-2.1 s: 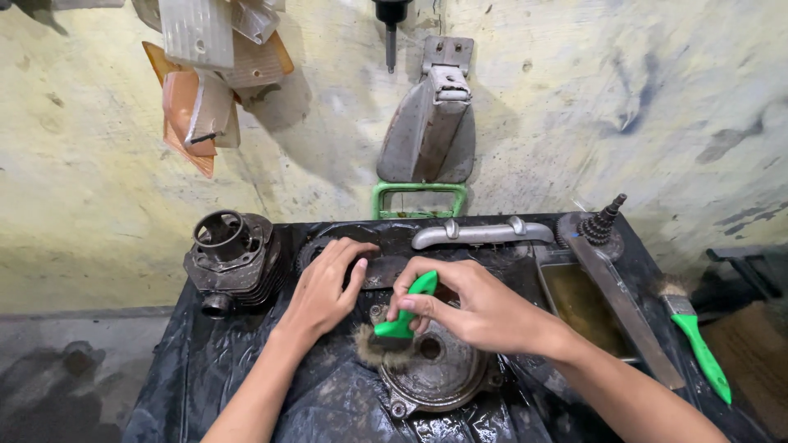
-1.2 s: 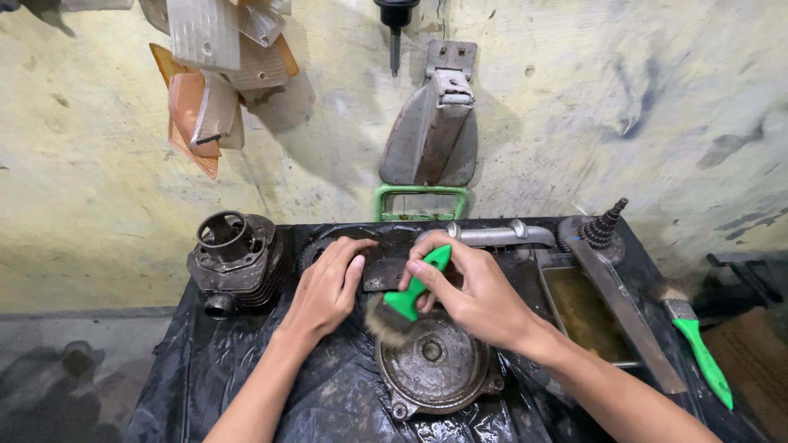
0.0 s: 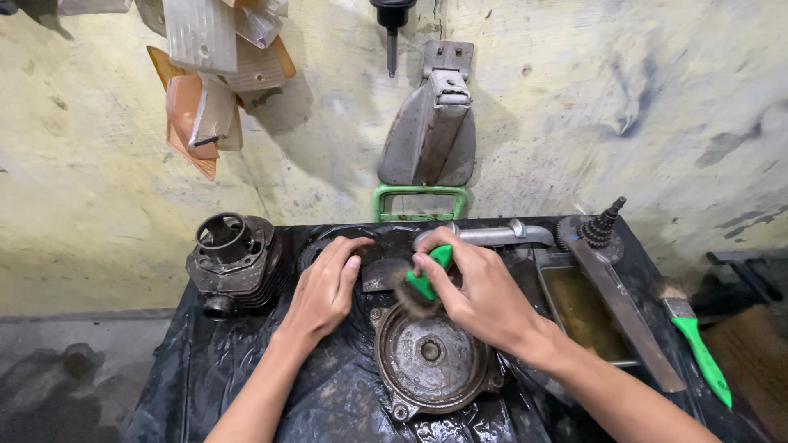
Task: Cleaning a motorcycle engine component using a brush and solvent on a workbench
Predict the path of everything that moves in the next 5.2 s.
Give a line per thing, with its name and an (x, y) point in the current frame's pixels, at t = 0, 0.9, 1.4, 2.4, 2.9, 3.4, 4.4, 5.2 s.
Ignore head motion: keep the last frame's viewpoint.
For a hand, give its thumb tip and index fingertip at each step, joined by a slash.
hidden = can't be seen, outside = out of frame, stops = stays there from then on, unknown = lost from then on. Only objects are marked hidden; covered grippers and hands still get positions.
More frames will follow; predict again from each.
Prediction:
green-handled paintbrush: (424, 281) (409, 290) (407, 291) (404, 343) (409, 311) (426, 329) (419, 335) (405, 354)
right hand: (418, 258)/(411, 256) (407, 273)/(401, 271) (407, 275)/(401, 275) (393, 324)/(400, 330) (405, 284)/(404, 293) (408, 296)/(412, 311) (405, 313)/(404, 319) (404, 355)/(408, 365)

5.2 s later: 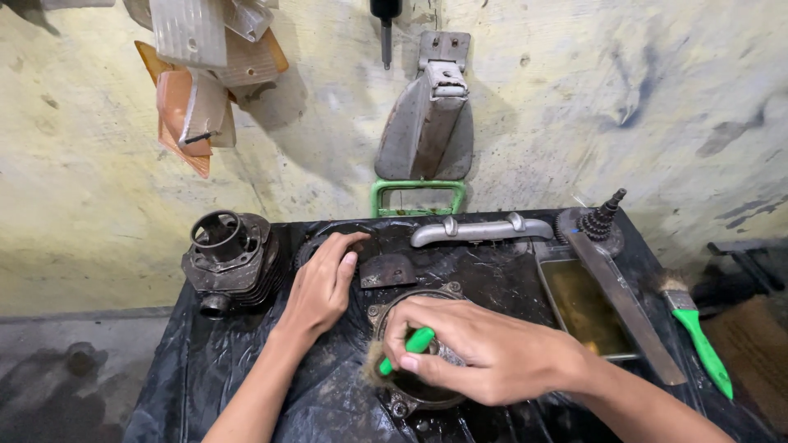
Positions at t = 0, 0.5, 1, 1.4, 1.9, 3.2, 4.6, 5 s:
green-handled paintbrush: (400, 354) (408, 364) (417, 365) (431, 357) (430, 357) (491, 337) (492, 315) (490, 285)
right hand: (399, 355)/(404, 365) (436, 380)/(421, 367) (427, 365)/(443, 363) (413, 356)/(432, 355) (424, 352)/(439, 350) (476, 335)/(492, 342) (486, 311)/(489, 317) (486, 278)/(491, 283)

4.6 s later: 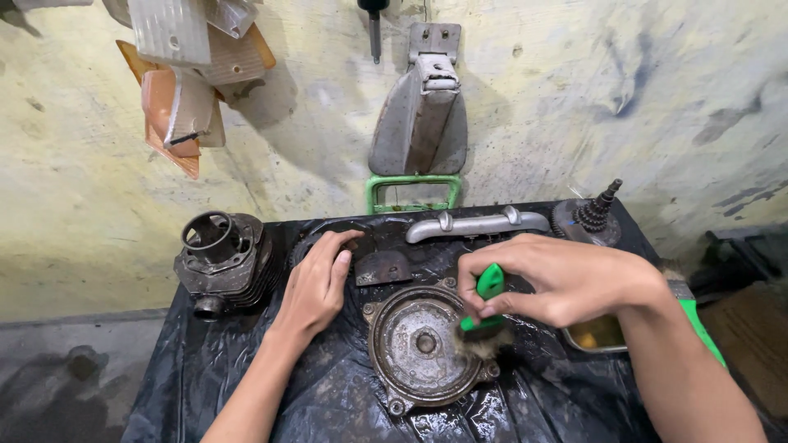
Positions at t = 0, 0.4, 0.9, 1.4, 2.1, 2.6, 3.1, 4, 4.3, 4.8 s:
green-handled paintbrush: (485, 311) (484, 280) (493, 296) (571, 207) (579, 223) (567, 225) (567, 237) (411, 297) (449, 306) (448, 316)
right hand: (480, 308)/(483, 313) (479, 274)/(484, 278) (495, 289)/(496, 295) (575, 198)/(563, 198) (576, 212)/(569, 217) (585, 238)/(581, 213) (582, 257)/(582, 234) (403, 300)/(387, 291) (435, 300)/(427, 300) (424, 302)/(422, 308)

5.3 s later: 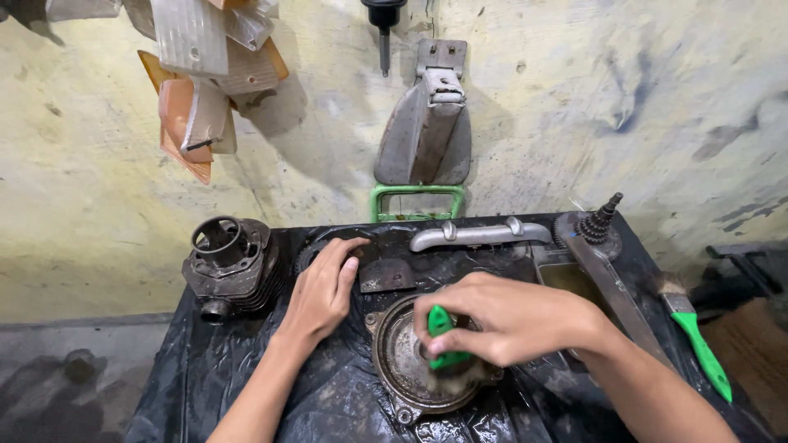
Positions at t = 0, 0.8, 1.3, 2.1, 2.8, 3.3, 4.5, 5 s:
green-handled paintbrush: (446, 348) (419, 307) (447, 303) (430, 377) (455, 334) (436, 349) (416, 323) (413, 318)
right hand: (421, 348)/(430, 346) (414, 313)/(408, 320) (445, 313)/(443, 320) (421, 408)/(430, 407) (436, 337)/(444, 342) (422, 361)/(428, 363) (426, 332)/(418, 342) (437, 320)/(418, 334)

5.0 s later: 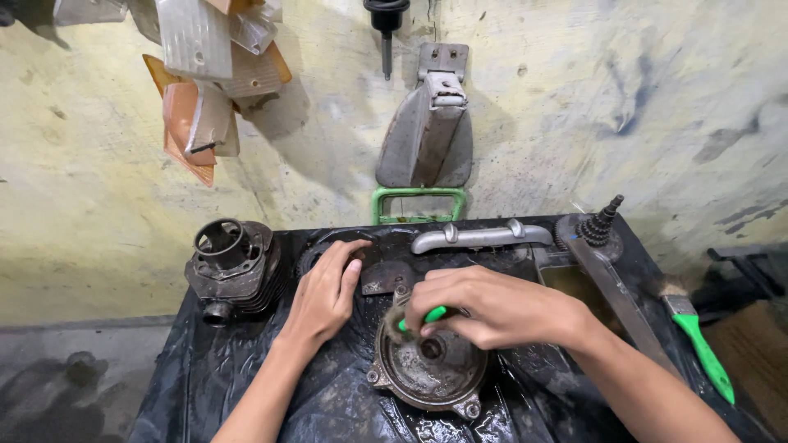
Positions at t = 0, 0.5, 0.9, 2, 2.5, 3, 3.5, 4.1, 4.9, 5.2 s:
green-handled paintbrush: (416, 320) (420, 348) (439, 368) (415, 346) (416, 352) (414, 349) (421, 352) (413, 315) (454, 372) (420, 312)
right hand: (440, 322)/(421, 336) (426, 354)/(415, 365) (424, 389)/(432, 391) (412, 359)/(409, 362) (413, 366)/(411, 371) (408, 363)/(406, 367) (410, 365)/(408, 369) (408, 328)/(402, 327) (438, 395)/(447, 398) (422, 321)/(412, 326)

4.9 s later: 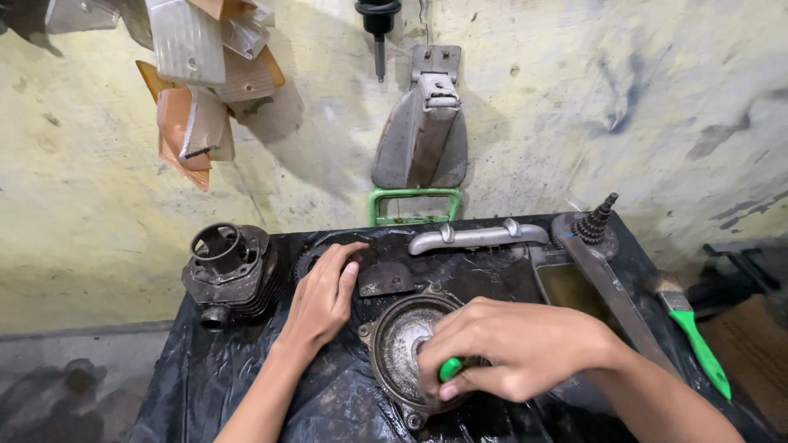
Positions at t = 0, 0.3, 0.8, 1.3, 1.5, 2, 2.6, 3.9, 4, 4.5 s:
green-handled paintbrush: (448, 372) (415, 312) (412, 313) (412, 322) (429, 363) (429, 381) (419, 372) (418, 360) (401, 336) (404, 317)
right hand: (432, 395)/(442, 398) (416, 321)/(407, 327) (412, 324)/(404, 328) (411, 334)/(402, 339) (434, 371)/(439, 371) (431, 393)/(440, 389) (404, 385)/(414, 388) (400, 368)/(419, 371) (384, 336)/(391, 336) (391, 311)/(389, 310)

